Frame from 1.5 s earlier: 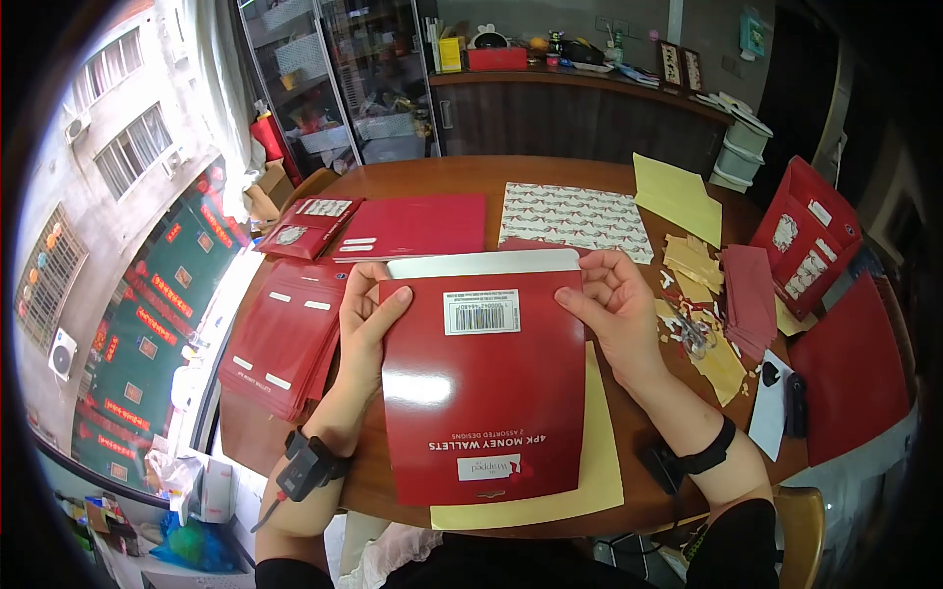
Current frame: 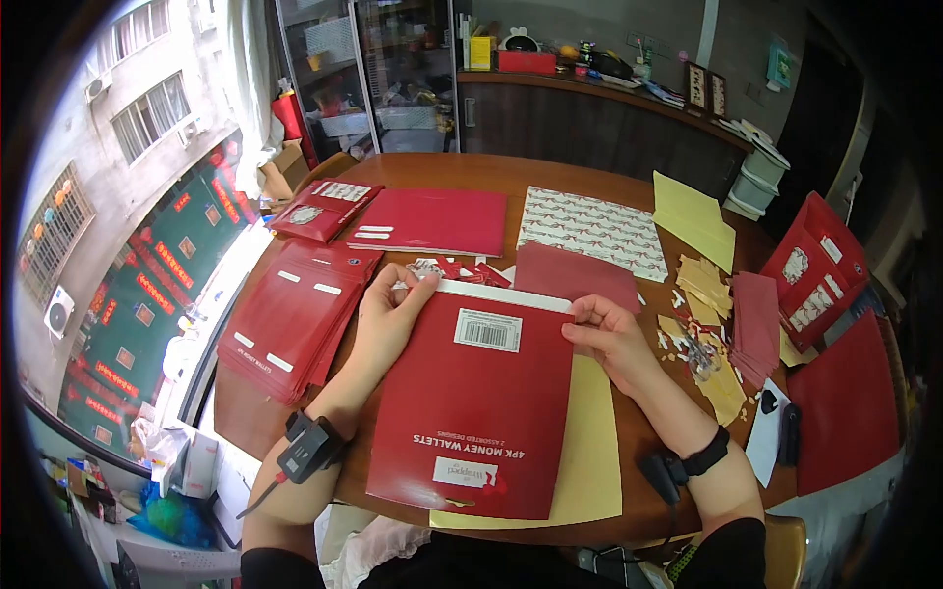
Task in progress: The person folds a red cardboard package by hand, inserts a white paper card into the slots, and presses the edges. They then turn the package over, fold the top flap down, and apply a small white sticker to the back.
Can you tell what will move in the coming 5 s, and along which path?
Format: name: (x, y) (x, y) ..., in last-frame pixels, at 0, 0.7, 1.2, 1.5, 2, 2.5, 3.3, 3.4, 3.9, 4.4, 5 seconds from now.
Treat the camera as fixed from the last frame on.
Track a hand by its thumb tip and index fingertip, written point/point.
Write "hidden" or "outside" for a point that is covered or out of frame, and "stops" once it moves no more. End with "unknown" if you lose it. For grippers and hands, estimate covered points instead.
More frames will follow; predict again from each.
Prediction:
red cardboard money wallet package: (476, 403) (482, 407) (478, 411) (477, 403) (485, 404) (479, 428) (481, 429) (481, 423) (483, 411) (478, 410) (471, 420)
left hand: (430, 274)/(416, 287) (438, 283)/(412, 312) (428, 276)/(419, 300) (424, 278)/(431, 270) (445, 299)/(454, 283) (449, 310)/(445, 312) (462, 321)/(453, 318) (461, 320)/(443, 315) (478, 334)/(464, 297) (474, 330)/(455, 296) (466, 325)/(447, 303)
right hand: (565, 332)/(568, 314) (564, 327)/(570, 316) (565, 331)/(573, 324) (563, 326)/(563, 303) (569, 323)/(553, 301) (556, 333)/(544, 329) (553, 337)/(542, 336) (556, 332)/(545, 330) (568, 318)/(556, 321) (579, 311)/(572, 320) (565, 324)/(562, 332)

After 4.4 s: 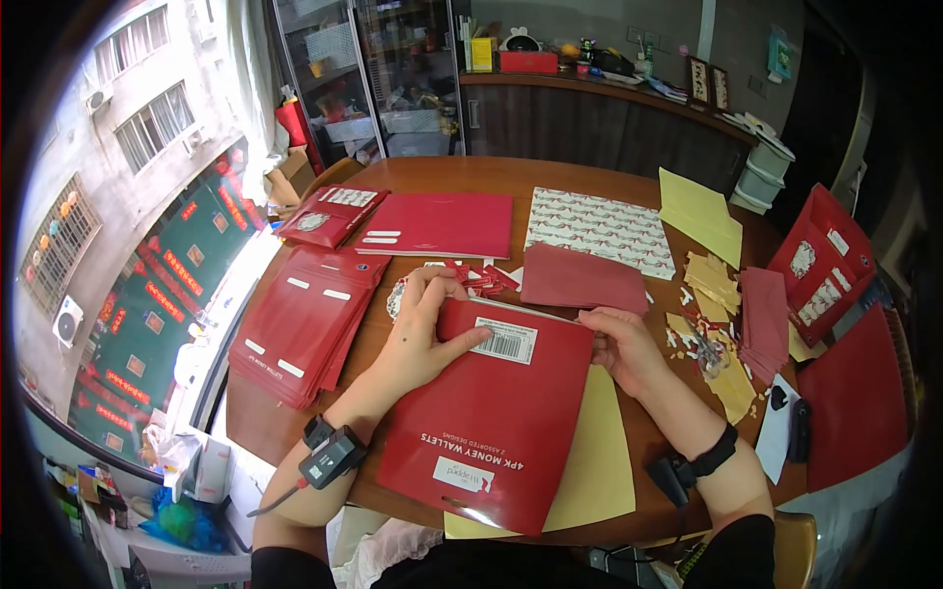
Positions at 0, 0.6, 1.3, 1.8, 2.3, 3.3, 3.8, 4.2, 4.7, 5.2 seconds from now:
red cardboard money wallet package: (488, 412) (482, 422) (497, 422) (514, 408) (534, 433) (546, 416) (523, 405) (511, 406) (511, 402) (516, 417)
left hand: (483, 333)/(463, 299) (474, 328)/(455, 307) (461, 317)/(451, 314) (429, 287)/(450, 289) (430, 337)/(458, 335) (452, 305)/(486, 311) (453, 304)/(473, 300) (448, 300)/(466, 300) (443, 296)/(460, 295) (464, 326)/(470, 311)
right hand: (587, 311)/(580, 321) (573, 325)/(570, 333) (571, 324)/(569, 319) (589, 306)/(584, 305) (589, 304)/(581, 306) (599, 299)/(590, 295) (591, 301)/(589, 295) (590, 305)/(591, 307) (587, 305)/(579, 288) (584, 311)/(575, 302)

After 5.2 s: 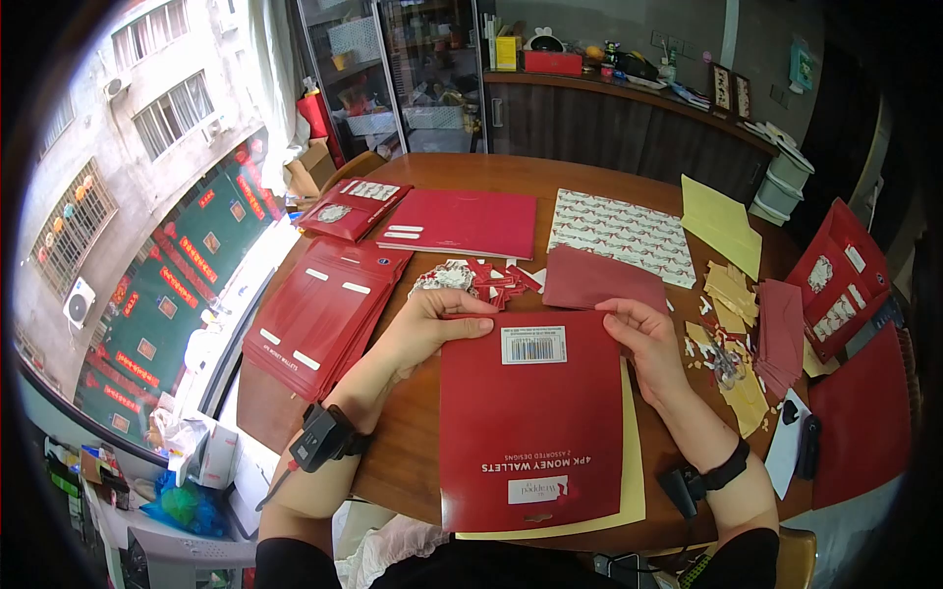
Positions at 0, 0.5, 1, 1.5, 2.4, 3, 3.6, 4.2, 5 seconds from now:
red cardboard money wallet package: (533, 420) (473, 405) (429, 448) (429, 458) (425, 448) (438, 455) (472, 471) (463, 449) (470, 463)
yellow sticker backing sheet: (632, 464) (632, 464) (575, 404) (575, 403) (570, 402) (582, 426) (614, 437) (607, 426) (607, 405)
left hand: (486, 326)/(493, 311) (432, 291)/(437, 283) (441, 334)/(448, 329) (448, 351)/(455, 349) (437, 335)/(444, 323) (455, 349)/(463, 345) (487, 367)/(491, 364) (467, 332)/(473, 326) (488, 351)/(488, 351)
right hand: (607, 316)/(597, 306) (606, 321)/(595, 317) (603, 387)/(594, 352) (597, 400)/(582, 362) (592, 413)/(580, 381) (598, 398)/(595, 382) (597, 406)/(588, 373) (631, 435)/(607, 364) (612, 369)/(613, 366)

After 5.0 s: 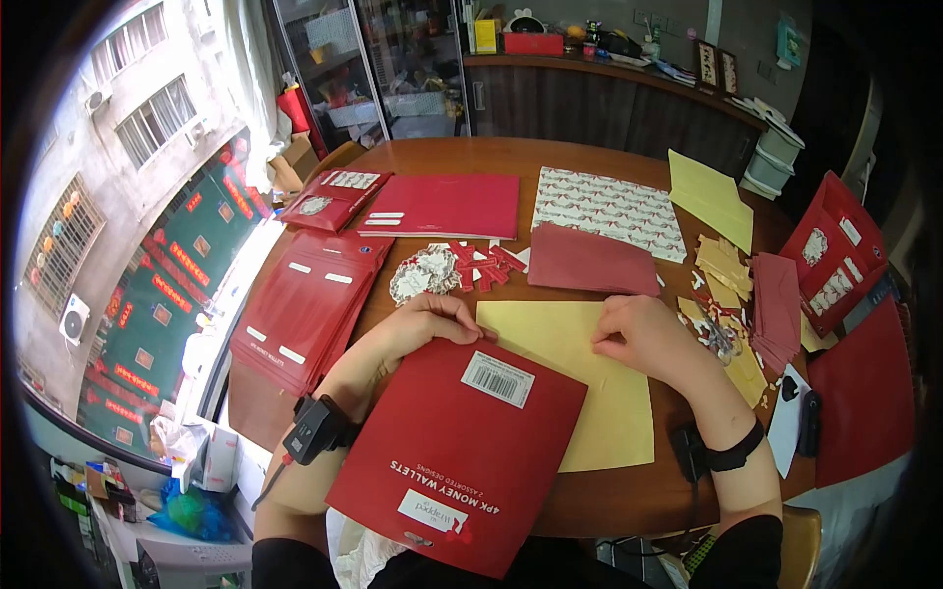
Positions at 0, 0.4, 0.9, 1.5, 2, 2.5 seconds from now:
left hand: (472, 335)/(472, 335) (472, 336)/(474, 333) (472, 333)/(473, 333) (474, 329)/(476, 331) (476, 331)/(478, 332) (496, 347)/(487, 341)
right hand: (601, 349)/(602, 345) (604, 346)/(607, 343) (606, 346)/(613, 342) (601, 348)/(609, 348) (596, 343)/(602, 338) (607, 329)/(614, 324)

